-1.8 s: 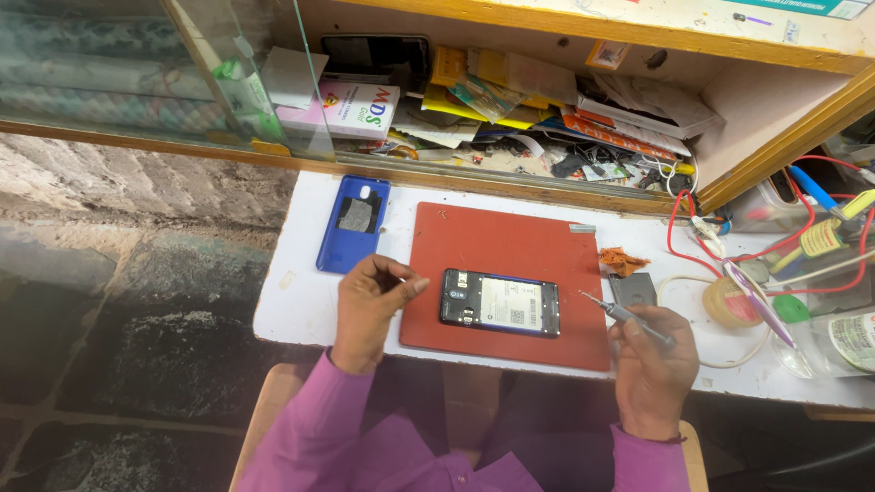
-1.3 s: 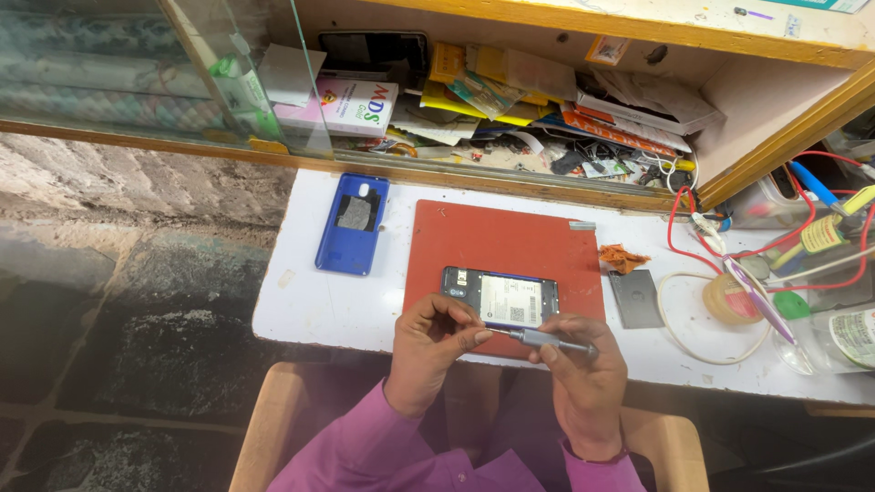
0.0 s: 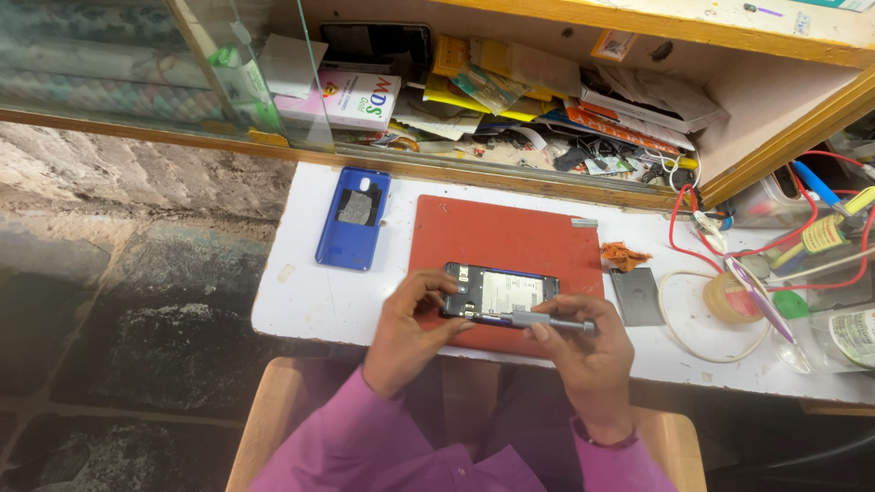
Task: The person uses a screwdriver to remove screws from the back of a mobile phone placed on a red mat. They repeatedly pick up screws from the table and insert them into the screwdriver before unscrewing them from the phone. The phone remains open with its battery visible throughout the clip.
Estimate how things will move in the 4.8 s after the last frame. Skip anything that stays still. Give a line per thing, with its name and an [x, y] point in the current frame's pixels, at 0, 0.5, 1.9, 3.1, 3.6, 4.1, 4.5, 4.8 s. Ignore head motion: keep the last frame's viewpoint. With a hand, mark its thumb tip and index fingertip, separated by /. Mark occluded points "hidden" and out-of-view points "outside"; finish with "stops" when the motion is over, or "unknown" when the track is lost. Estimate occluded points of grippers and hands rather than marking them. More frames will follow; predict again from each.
grey precision screwdriver: [536, 320] [490, 303] [445, 294] stops
left hand: [469, 326]/[454, 291] [442, 328]/[434, 296] [442, 322]/[436, 302] [438, 314]/[437, 279] [450, 314]/[436, 235] [437, 311]/[428, 225] [450, 316]/[433, 229] [449, 315]/[434, 229]
right hand: [542, 331]/[559, 302] [480, 318]/[479, 287] [448, 317]/[446, 291] [432, 309]/[432, 282] [431, 306]/[417, 270] [434, 311]/[409, 281] [438, 312]/[415, 273] [443, 313]/[418, 271]

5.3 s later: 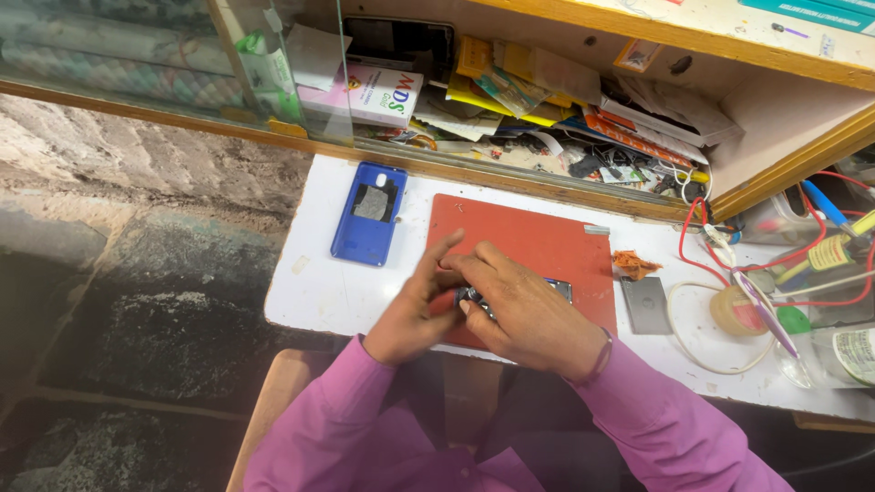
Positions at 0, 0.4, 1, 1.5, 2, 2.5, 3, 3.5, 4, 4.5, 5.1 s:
grey precision screwdriver: [466, 292] [465, 294] hidden hidden [636, 312] [645, 322] [606, 305] [552, 300] [550, 297] [546, 281] [498, 277]
tiny phone screw: hidden hidden hidden hidden hidden [468, 204] [481, 269] [500, 282] [499, 283] [486, 274] [470, 286]
left hand: [464, 315]/[458, 233] [468, 310]/[450, 225] [434, 301]/[449, 249] [449, 271]/[450, 249] [465, 203]/[456, 201] [468, 202]/[455, 204] [479, 270]/[467, 263] [488, 280]/[473, 269] [487, 281]/[474, 271] [445, 263]/[442, 253] [432, 263]/[429, 251]
right hand: [466, 311]/[444, 269] [467, 315]/[444, 277] [462, 316]/[441, 274] [477, 313]/[461, 291] [635, 316]/[651, 302] [643, 325]/[657, 314] [605, 315]/[618, 299] [552, 311]/[566, 294] [552, 309]/[564, 288] [543, 291]/[561, 261] [491, 289]/[489, 263]

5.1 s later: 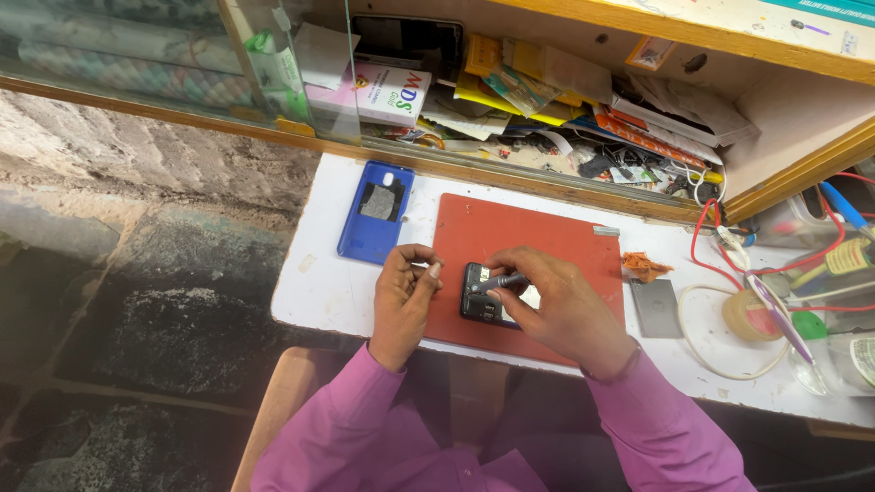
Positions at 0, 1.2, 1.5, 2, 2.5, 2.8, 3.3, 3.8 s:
right hand: [494, 294]/[493, 268] [462, 289]/[456, 258] [464, 294]/[450, 262] [463, 290]/[457, 263] [461, 284]/[463, 263] [466, 284]/[462, 256] [466, 279]/[469, 267] [468, 287]/[460, 264]

